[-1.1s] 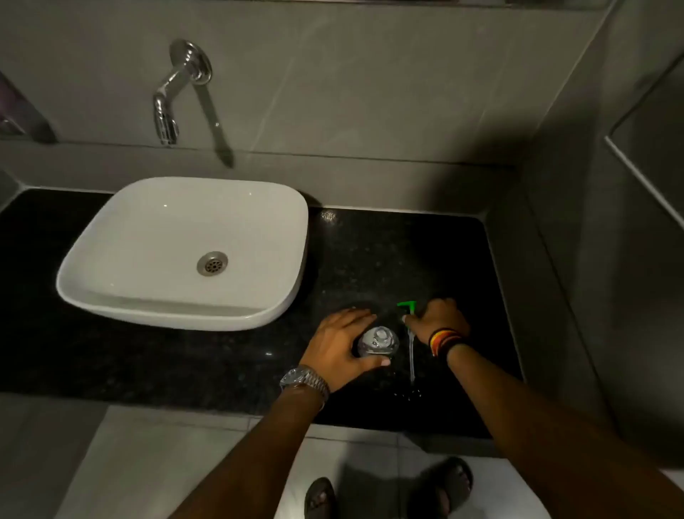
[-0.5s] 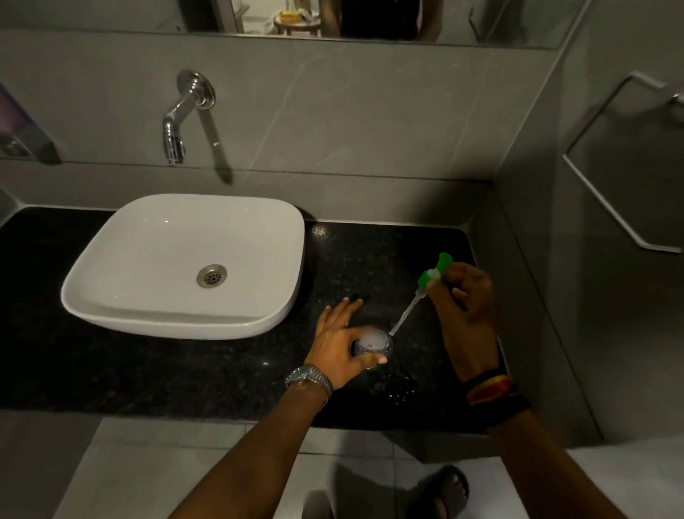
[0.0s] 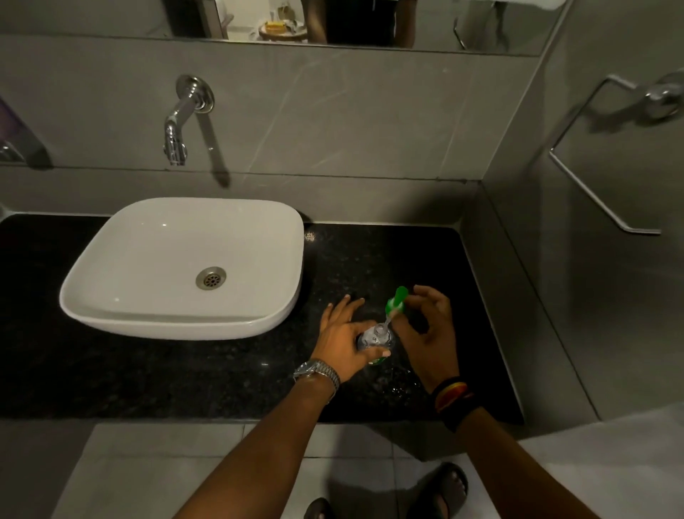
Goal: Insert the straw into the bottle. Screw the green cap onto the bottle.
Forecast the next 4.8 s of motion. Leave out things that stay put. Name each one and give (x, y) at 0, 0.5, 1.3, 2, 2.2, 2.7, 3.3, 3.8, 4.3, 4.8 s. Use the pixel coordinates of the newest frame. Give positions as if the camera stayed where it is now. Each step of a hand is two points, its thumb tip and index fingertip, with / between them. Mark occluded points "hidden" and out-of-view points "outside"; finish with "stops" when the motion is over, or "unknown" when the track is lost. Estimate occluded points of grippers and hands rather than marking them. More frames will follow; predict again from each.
green pump cap with straw: (394, 305) (384, 314) (381, 320) (386, 319) (381, 320) (386, 322) stops
right hand: (391, 315)/(397, 304) (376, 328)/(380, 314) (375, 329)/(392, 320) (371, 331)/(390, 329) (377, 333)/(378, 322) (368, 333)/(390, 331) (375, 340)/(381, 322) (370, 334)/(391, 327) (370, 339)/(379, 322) (372, 338)/(389, 329)

